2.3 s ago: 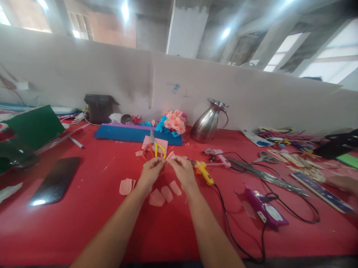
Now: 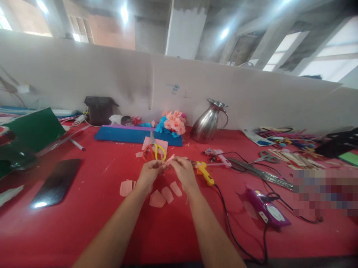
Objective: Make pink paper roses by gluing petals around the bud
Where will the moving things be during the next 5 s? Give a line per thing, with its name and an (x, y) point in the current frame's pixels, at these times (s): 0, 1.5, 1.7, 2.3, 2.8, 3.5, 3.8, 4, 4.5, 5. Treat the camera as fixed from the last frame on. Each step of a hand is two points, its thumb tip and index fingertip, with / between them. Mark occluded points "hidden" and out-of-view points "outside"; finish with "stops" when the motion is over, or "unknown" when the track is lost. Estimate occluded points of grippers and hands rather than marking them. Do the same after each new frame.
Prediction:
pink paper rose bud: (169, 159) (169, 160) (169, 160) (167, 159) (166, 158) (164, 158) stops
right hand: (171, 161)/(168, 163) (168, 161)/(166, 164) (168, 162)/(166, 164) (169, 164)/(165, 164) (163, 166)/(161, 164) (161, 167)/(157, 166) (162, 167)/(156, 166) (162, 167)/(156, 165) (163, 167)/(157, 165) (167, 163)/(163, 161)

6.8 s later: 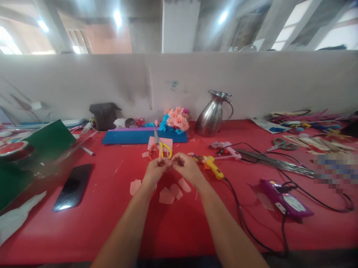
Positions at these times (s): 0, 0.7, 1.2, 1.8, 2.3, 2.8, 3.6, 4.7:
pink paper petal: (171, 164) (168, 168) (169, 164) (169, 170) stops
yellow hot glue gun: (212, 166) (212, 166) (212, 166) (210, 166) (208, 164) (195, 170) (186, 171) (189, 168)
left hand: (175, 163)/(171, 161) (172, 160)/(170, 161) (169, 160)/(165, 159) (168, 167)/(167, 166) (165, 170)/(165, 169) (164, 171)/(166, 169) (165, 172)/(167, 170) (168, 173)/(166, 171)
right hand: (173, 164)/(173, 162) (170, 164)/(172, 162) (170, 163)/(172, 163) (211, 173)/(212, 170) (208, 160)/(205, 158) (192, 173)/(193, 171) (187, 176)/(186, 167) (189, 171)/(189, 164)

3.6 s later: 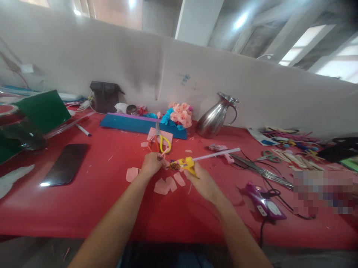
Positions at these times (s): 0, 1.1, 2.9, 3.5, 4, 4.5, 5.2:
pink paper rose bud: (163, 155) (163, 154) (164, 151) (169, 143) (173, 149) stops
pink paper petal: (166, 164) (166, 164) hidden (182, 147) (180, 148) (180, 148) (177, 148)
yellow hot glue gun: (188, 165) (190, 163) (208, 167) stops
left hand: (162, 164)/(165, 162) (166, 165)/(164, 163) (170, 162)/(171, 153) (169, 145)/(170, 150) (173, 151)/(173, 155) (175, 153)/(172, 155) (176, 154)/(173, 155)

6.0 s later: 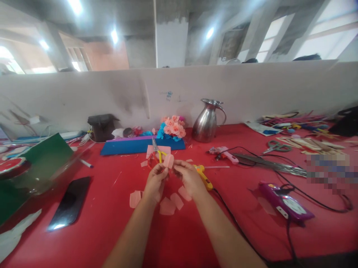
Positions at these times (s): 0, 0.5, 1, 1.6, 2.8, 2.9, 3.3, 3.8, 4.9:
pink paper rose bud: (167, 163) (168, 164) (168, 163) (170, 164) (169, 164) (170, 164) (173, 168) (175, 170) (170, 165)
pink paper petal: (169, 161) (170, 163) (170, 162) (172, 163) (170, 162) (171, 162) (174, 166) (176, 169) (170, 163)
left hand: (170, 168)/(167, 168) (170, 170)/(167, 169) (170, 170)/(166, 167) (172, 172)/(167, 169) (169, 168)/(166, 168) (169, 168)/(166, 168) (173, 173)/(169, 172) (174, 175)/(171, 174) (169, 169)/(168, 171)
right hand: (174, 166)/(171, 163) (174, 167)/(170, 165) (173, 169)/(169, 165) (174, 165)/(172, 169) (172, 167)/(173, 169) (172, 167)/(174, 169) (179, 161)/(176, 169) (183, 159)/(180, 161) (172, 168)/(172, 170)

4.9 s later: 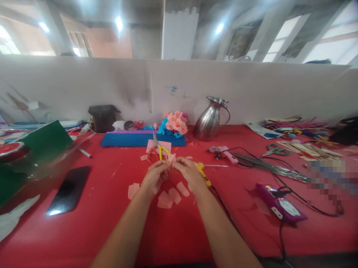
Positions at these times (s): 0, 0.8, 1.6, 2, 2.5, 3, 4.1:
right hand: (173, 163)/(173, 165) (172, 162)/(173, 164) (171, 165)/(171, 164) (171, 163)/(172, 162) (171, 162)/(172, 161) (171, 161)/(171, 162) (180, 159)/(178, 163)

